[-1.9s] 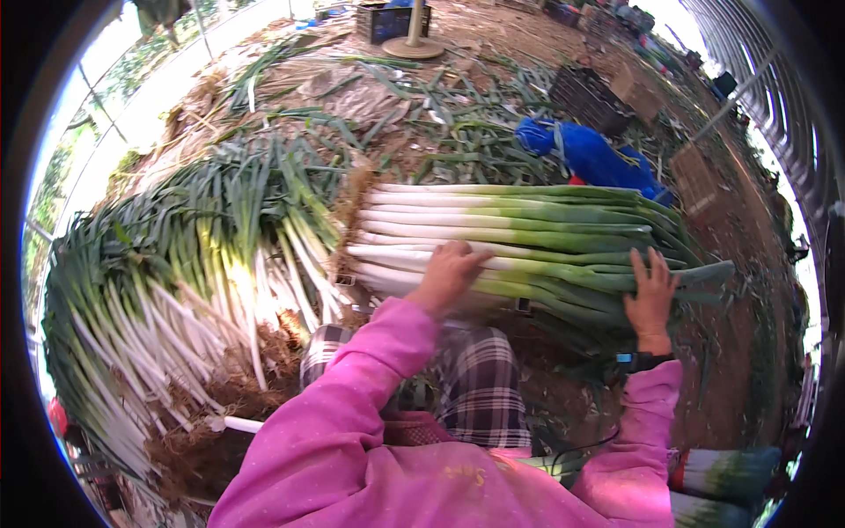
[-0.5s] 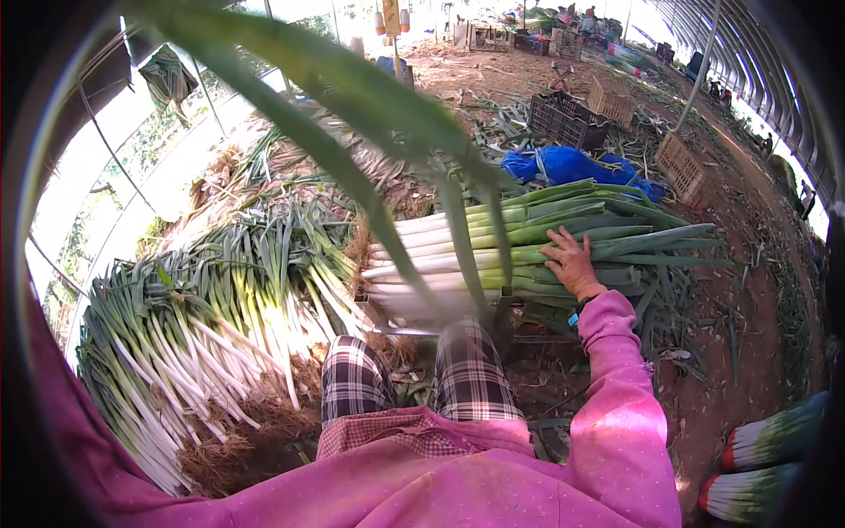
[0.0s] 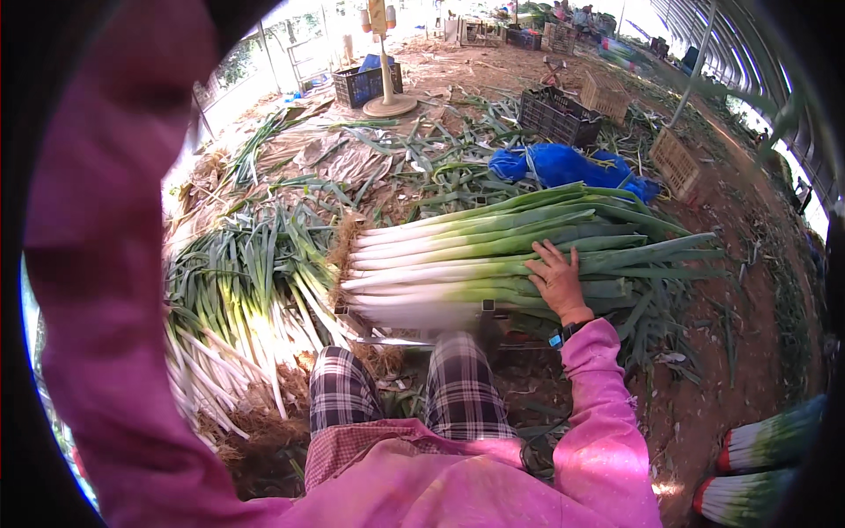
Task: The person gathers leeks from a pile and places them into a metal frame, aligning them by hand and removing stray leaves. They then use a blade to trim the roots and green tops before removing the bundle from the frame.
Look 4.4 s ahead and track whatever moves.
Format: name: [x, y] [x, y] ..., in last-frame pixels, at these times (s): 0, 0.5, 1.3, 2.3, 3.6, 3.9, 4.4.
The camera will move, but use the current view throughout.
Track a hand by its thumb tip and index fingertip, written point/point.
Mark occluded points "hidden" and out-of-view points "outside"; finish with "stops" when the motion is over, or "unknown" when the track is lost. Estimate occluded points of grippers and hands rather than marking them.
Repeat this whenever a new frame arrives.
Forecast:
long leek with drooping leaves: [772, 112] [499, 257] [485, 264] [459, 267] hidden hidden hidden
thick leek with white stalk: hidden hidden hidden hidden [309, 302] [310, 320] [325, 305]
left hand: outside [469, 257]/[474, 240] [473, 267]/[475, 254] [394, 266]/[382, 248] [336, 324]/[332, 331] [338, 342]/[340, 341] [328, 329]/[324, 330]
right hand: [532, 275]/[527, 263] [529, 286]/[525, 270] [536, 285]/[534, 274] [512, 279]/[511, 252] [504, 281]/[511, 247] [495, 275]/[497, 240] [501, 278]/[507, 243]

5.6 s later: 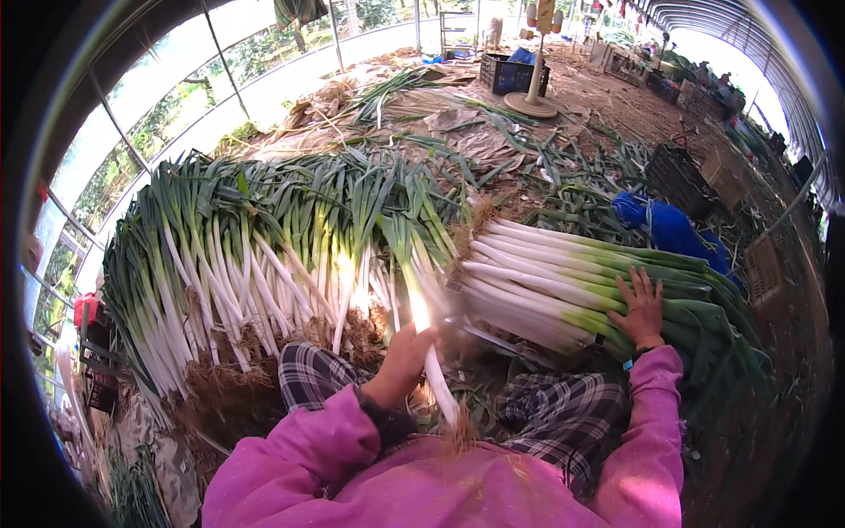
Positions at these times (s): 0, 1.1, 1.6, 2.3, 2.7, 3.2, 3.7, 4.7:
thick leek with white stalk: [413, 290] [586, 318] [581, 312] [579, 309] hidden hidden hidden hidden
left hand: [434, 326]/[436, 331] [531, 297]/[543, 286] [524, 288]/[528, 278] [514, 269]/[503, 247] [504, 256]/[493, 235] [509, 268]/[500, 249] [505, 288]/[496, 266] [541, 283]/[534, 262]
right hand: [614, 312]/[621, 278] [651, 356]/[650, 363] [624, 333]/[627, 310] [606, 328]/[624, 279] [608, 337]/[628, 282] [613, 347]/[627, 287] [605, 360]/[618, 307] [596, 357]/[606, 310]

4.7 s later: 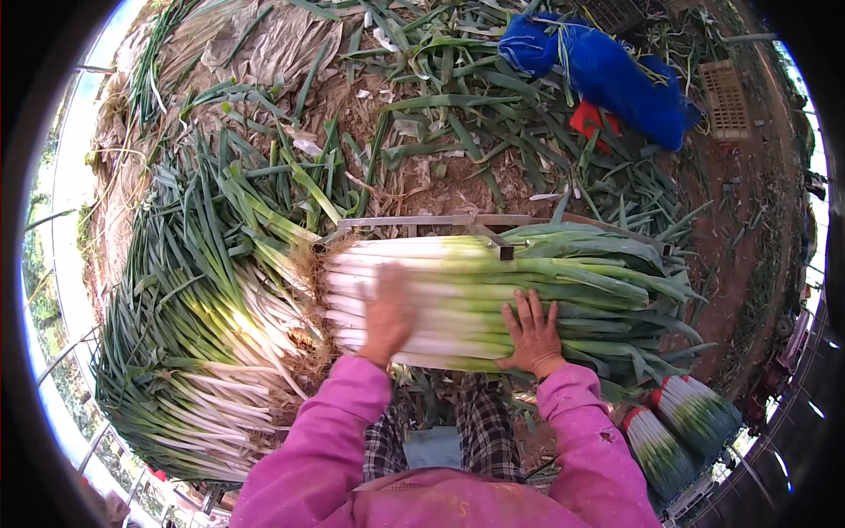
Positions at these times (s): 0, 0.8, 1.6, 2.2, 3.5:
left hand: [418, 294]/[401, 261] [474, 298]/[460, 262] unknown
right hand: [502, 360]/[507, 302] [484, 356]/[485, 298] [571, 378]/[560, 372] [657, 316]/[651, 317] [611, 463]/[607, 463]

